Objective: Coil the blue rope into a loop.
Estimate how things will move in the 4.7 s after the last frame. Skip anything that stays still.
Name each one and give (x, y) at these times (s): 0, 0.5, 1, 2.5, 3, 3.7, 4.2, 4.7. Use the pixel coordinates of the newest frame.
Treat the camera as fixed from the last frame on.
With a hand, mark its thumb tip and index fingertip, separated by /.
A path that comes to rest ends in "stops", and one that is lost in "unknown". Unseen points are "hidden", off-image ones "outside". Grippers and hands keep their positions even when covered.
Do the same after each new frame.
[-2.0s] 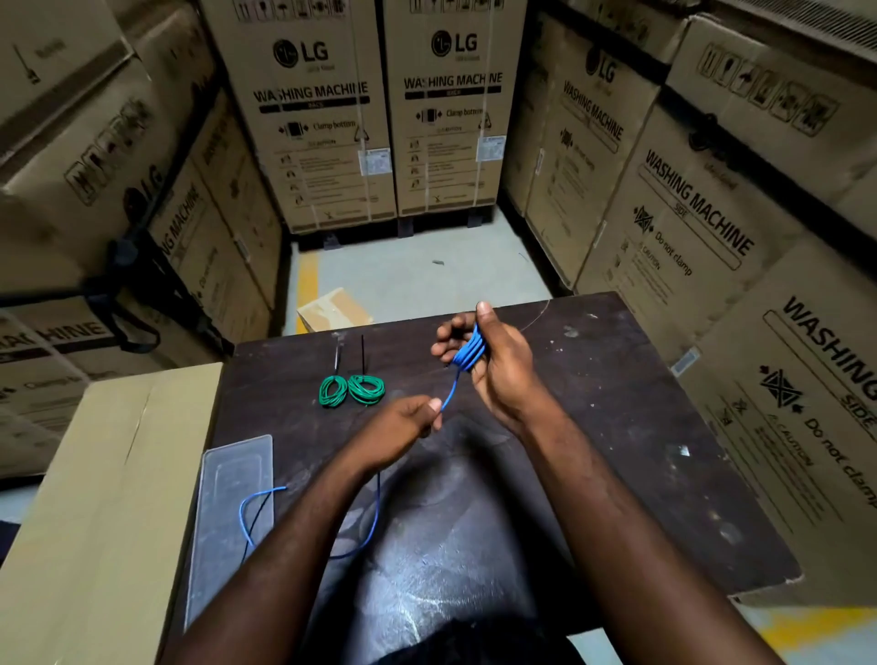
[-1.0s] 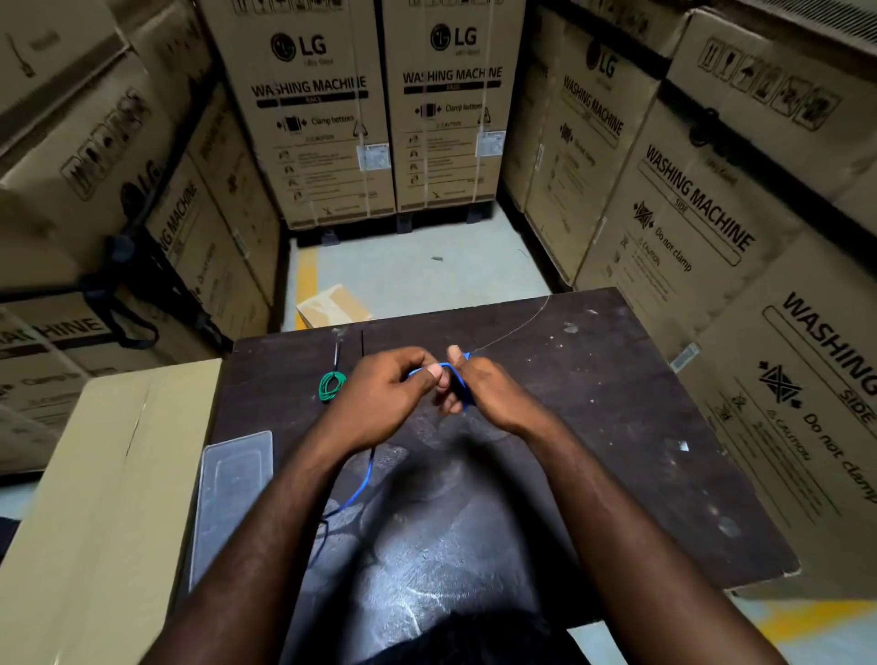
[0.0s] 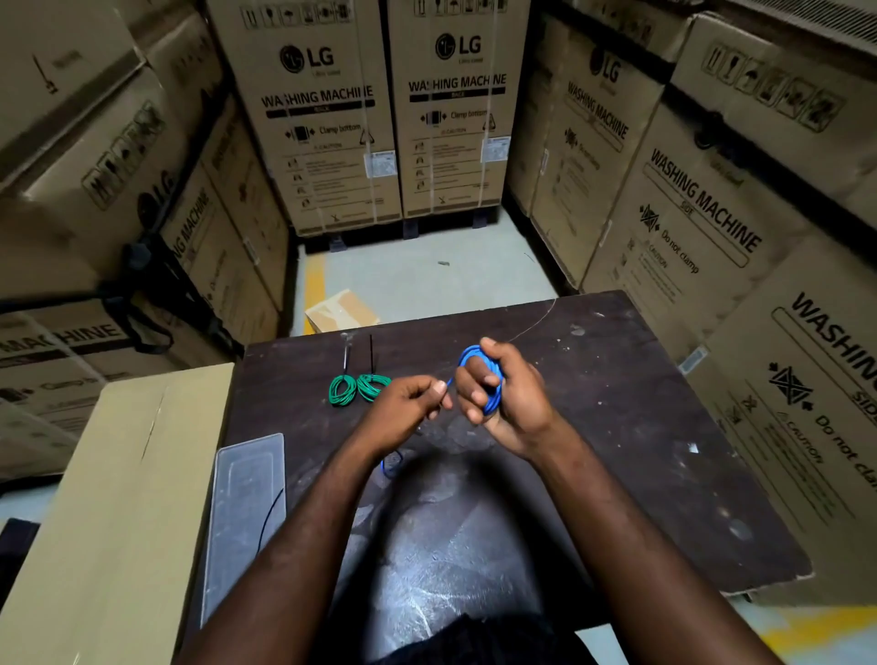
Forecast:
blue rope: (484, 376) (496, 344) (474, 378) (478, 366) (472, 358) (475, 371) (455, 405) (462, 400)
left hand: (447, 380)/(453, 406) (462, 401)/(468, 428) (465, 413)/(464, 433) (442, 386)/(435, 412) (456, 406)/(457, 419) (452, 380)/(438, 393) (417, 348)/(407, 357) (408, 381)/(414, 391)
right hand: (481, 340)/(492, 382) (510, 302)/(492, 324) (474, 343)/(460, 368) (487, 324)/(468, 357) (487, 318)/(454, 343) (473, 330)/(450, 368) (435, 361)/(434, 416) (444, 364)/(466, 400)

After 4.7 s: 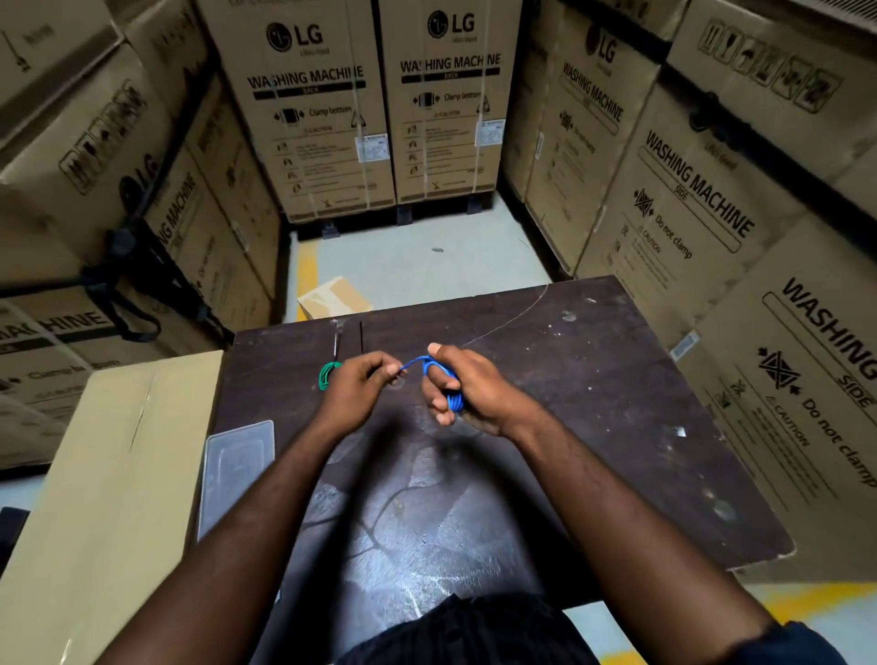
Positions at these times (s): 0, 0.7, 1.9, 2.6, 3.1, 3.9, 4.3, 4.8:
blue rope: (448, 385) (452, 359) (441, 381) (443, 396) (439, 412) (453, 404) (461, 409) (468, 396)
left hand: (395, 367)/(401, 377) (416, 419)/(441, 400) (436, 380)/(435, 371) (428, 386)/(437, 372) (422, 401)/(426, 387) (427, 403)/(433, 381) (434, 406)/(427, 398) (444, 395)/(438, 390)
right hand: (429, 349)/(451, 385) (454, 314)/(447, 342) (425, 420)/(408, 397) (428, 427)/(411, 423) (427, 437)/(406, 436) (444, 428)/(434, 425) (451, 434)/(437, 441) (470, 418)/(457, 426)

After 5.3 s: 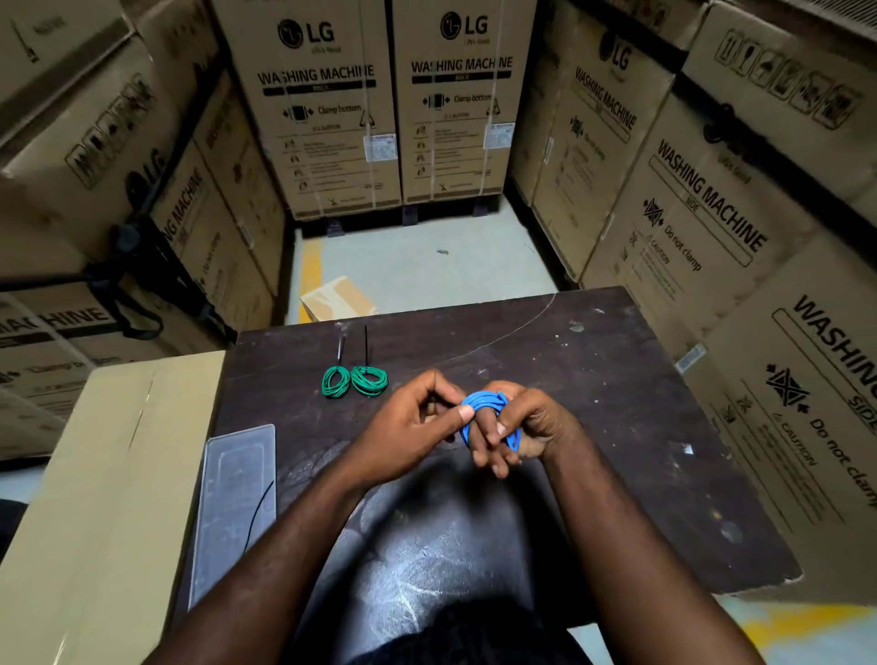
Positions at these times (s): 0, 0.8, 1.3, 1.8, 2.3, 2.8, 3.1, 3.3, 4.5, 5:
blue rope: (491, 414) (487, 421) (482, 436) (463, 443) (455, 426) (436, 417) (430, 420) (434, 425) (430, 455) (367, 453)
left hand: (467, 408)/(458, 407) (469, 416)/(460, 415) (459, 423)/(455, 418) (440, 423)/(439, 418) (434, 410)/(431, 407) (414, 405)/(410, 403) (410, 406)/(404, 406) (412, 413)/(407, 414) (412, 449)/(412, 450) (348, 453)/(344, 455)
right hand: (489, 433)/(474, 439) (482, 438)/(469, 437) (480, 438)/(454, 433) (461, 439)/(434, 424) (457, 424)/(444, 408) (442, 415)/(438, 399) (432, 412)/(425, 400) (438, 413)/(434, 411) (437, 442)/(428, 418) (382, 439)/(367, 407)

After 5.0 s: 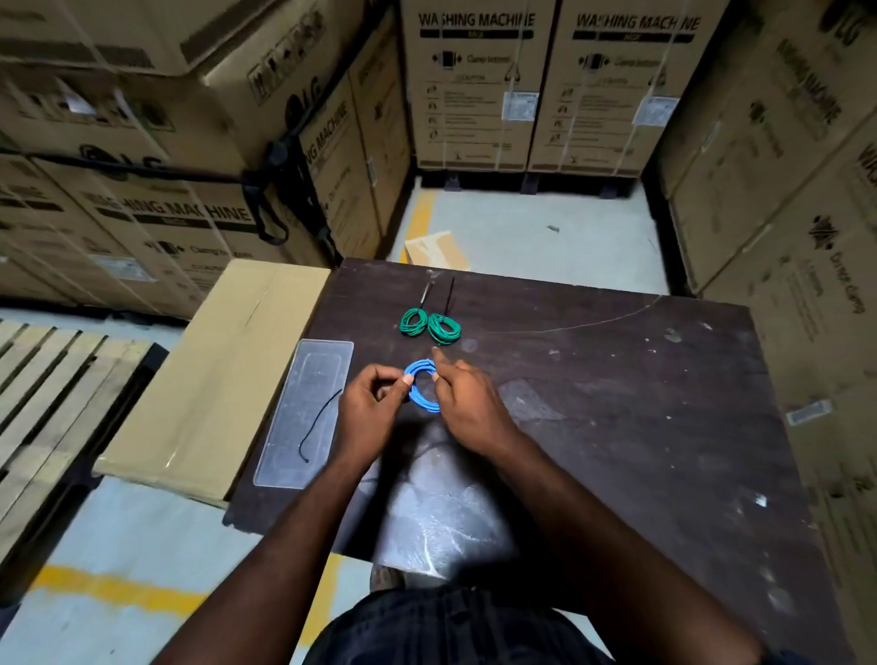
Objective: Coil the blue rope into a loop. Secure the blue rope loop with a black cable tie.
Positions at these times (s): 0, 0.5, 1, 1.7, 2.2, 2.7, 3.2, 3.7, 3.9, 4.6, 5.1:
blue rope: (423, 385) (378, 393) (365, 416) (361, 423) (389, 394) (447, 368) (474, 363) (478, 363) (480, 355) (487, 355) (489, 356)
black cable tie: (315, 421) (317, 419) (318, 418) (317, 405) (372, 364) (423, 353) (457, 351) (462, 353) (463, 354) (468, 356) (465, 349)
left hand: (408, 379)/(404, 380) (344, 396)/(346, 402) (287, 470)/(302, 460) (306, 441)/(313, 443) (349, 368)/(358, 356) (407, 361)/(413, 350) (445, 359)/(454, 349) (464, 349)/(472, 341) (460, 340)/(467, 333) (457, 333)/(466, 327) (455, 320)/(462, 315)
right hand: (440, 377)/(435, 346) (393, 385)/(384, 368) (378, 404)/(368, 397) (375, 411)/(366, 405) (402, 387)/(396, 379) (463, 363)/(456, 351) (493, 362)/(487, 344) (494, 359)/(486, 345) (498, 351)/(495, 329) (507, 351)/(506, 328) (508, 354)/(508, 330)

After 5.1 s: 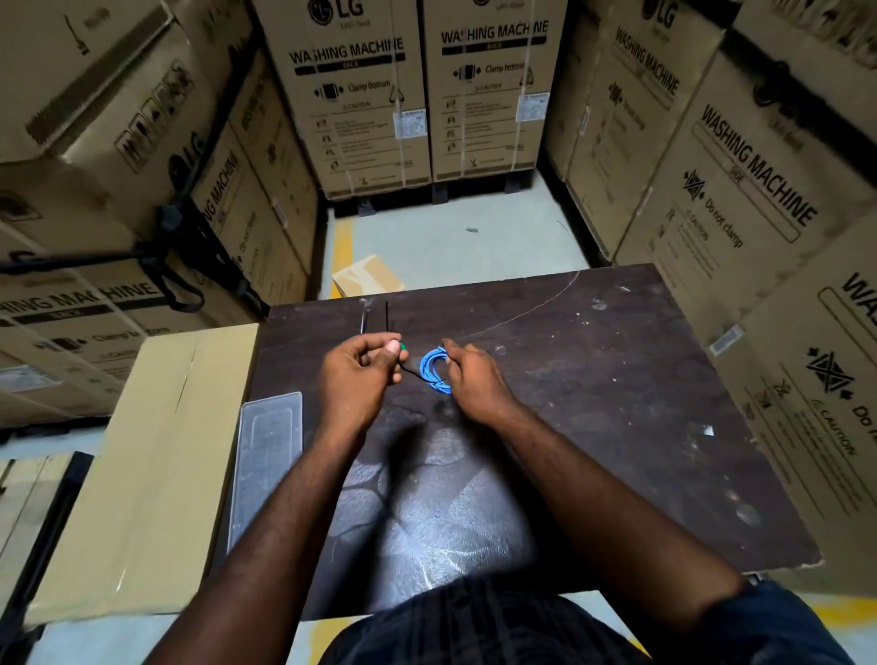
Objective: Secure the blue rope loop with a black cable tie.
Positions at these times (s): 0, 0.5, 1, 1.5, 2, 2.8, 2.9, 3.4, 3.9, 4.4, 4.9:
blue rope: (436, 370) (425, 373) (418, 382) (416, 377) (420, 404) (426, 405) stops
black cable tie: (410, 370) (431, 336) (427, 350) (423, 364) (414, 373) (392, 363) (394, 366) (401, 371) (402, 364) stops
left hand: (391, 345)/(397, 338) (415, 364)/(419, 355) (418, 355)/(423, 345) (394, 370)/(415, 385) (396, 371)/(402, 369) (390, 363)/(392, 357) (390, 364)/(392, 357) (397, 372)/(402, 365) stops
right hand: (453, 363)/(448, 340) (440, 364)/(431, 341) (425, 366)/(413, 364) (419, 360)/(410, 357) (412, 387)/(406, 392) (417, 379)/(407, 380) (422, 375)/(408, 380) (412, 377)/(403, 380) stops

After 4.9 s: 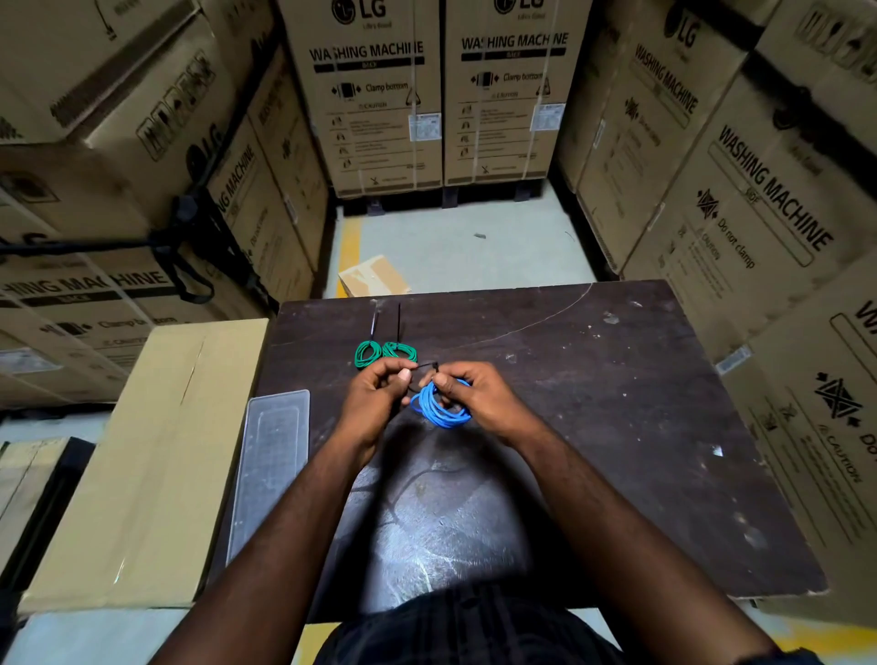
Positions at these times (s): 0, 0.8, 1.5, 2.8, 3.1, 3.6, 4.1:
blue rope: (444, 406) (448, 406) (448, 406) (457, 419) (455, 424) (445, 412) (429, 415)
black cable tie: (421, 367) (415, 384) (415, 385) (420, 396) (419, 401) (417, 384) (414, 383)
left hand: (410, 375)/(420, 366) (419, 359)/(422, 359) (417, 361)/(427, 359) (420, 375)/(430, 375) (424, 380)/(432, 379) (410, 373)/(423, 365) (407, 373)/(419, 370)
right hand: (434, 377)/(422, 381) (439, 376)/(429, 384) (433, 374)/(423, 383) (434, 387)/(427, 404) (432, 394)/(425, 411) (433, 385)/(417, 393) (419, 400)/(417, 406)

